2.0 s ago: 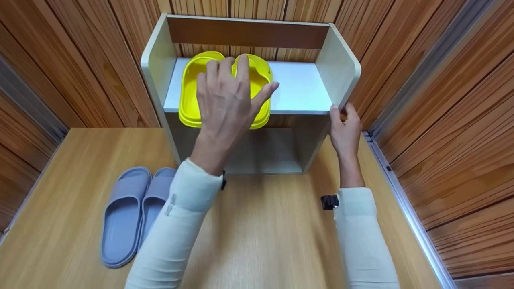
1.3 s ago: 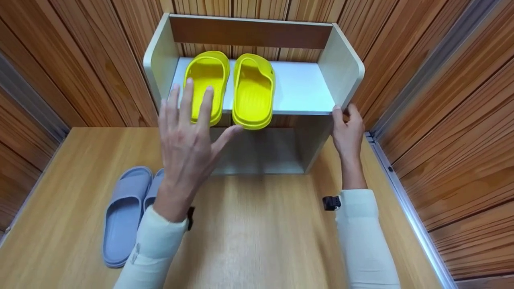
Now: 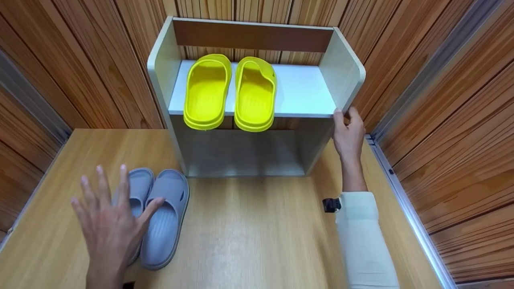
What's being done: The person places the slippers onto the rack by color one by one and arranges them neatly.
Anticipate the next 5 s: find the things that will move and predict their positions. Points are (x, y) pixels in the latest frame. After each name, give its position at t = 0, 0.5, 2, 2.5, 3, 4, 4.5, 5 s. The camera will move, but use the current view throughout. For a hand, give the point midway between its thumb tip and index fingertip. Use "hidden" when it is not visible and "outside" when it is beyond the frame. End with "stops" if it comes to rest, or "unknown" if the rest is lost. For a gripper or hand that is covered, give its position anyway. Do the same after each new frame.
gray slipper: (133, 205) (133, 205) (124, 216) (124, 214) (121, 215) (117, 218) (115, 217) (129, 212)
left hand: (147, 182) (129, 217) (126, 252) (125, 251) (123, 253) (118, 254) (118, 253) (128, 249)

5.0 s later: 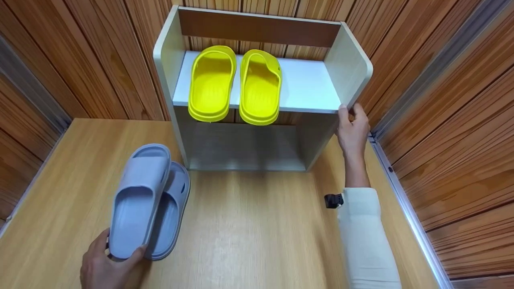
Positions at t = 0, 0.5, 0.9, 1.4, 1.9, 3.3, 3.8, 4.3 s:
gray slipper: (139, 201) (160, 196) (181, 192) (206, 179) (218, 169) (245, 154) (254, 156) (260, 153)
left hand: (129, 239) (148, 233) (168, 227) (195, 212) (210, 200) (243, 182) (253, 182) (260, 178)

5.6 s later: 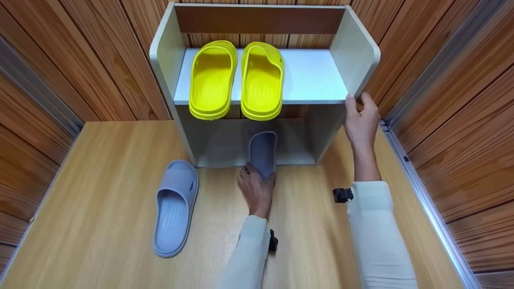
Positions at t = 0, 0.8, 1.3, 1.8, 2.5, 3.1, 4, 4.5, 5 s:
left hand: (265, 169) (267, 166) (269, 166) (262, 181) (241, 194) (204, 205) (172, 229) (169, 236) (173, 237)

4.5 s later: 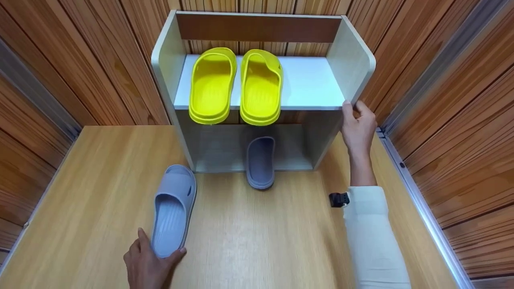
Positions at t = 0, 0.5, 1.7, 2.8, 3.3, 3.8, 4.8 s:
gray slipper: (173, 211) (173, 212) (173, 212) (189, 212) (205, 201) (229, 187) (265, 170)
left hand: (166, 241) (170, 242) (169, 243) (187, 246) (200, 234) (222, 219) (259, 200)

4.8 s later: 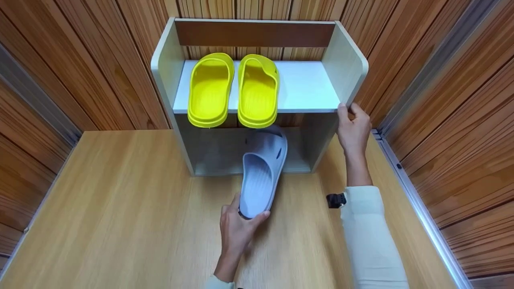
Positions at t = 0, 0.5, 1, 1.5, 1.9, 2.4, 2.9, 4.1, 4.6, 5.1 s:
gray slipper: (263, 172) (274, 167) (282, 163) (287, 160) (289, 157) (288, 155) (292, 153) (291, 159) stops
left hand: (257, 202) (271, 197) (279, 191) (285, 187) (289, 186) (294, 182) stops

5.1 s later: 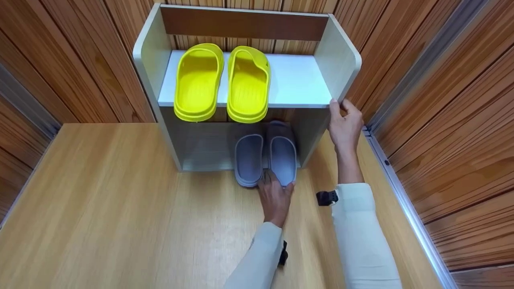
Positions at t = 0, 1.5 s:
left hand: (284, 175) (285, 158)
right hand: (335, 102) (349, 99)

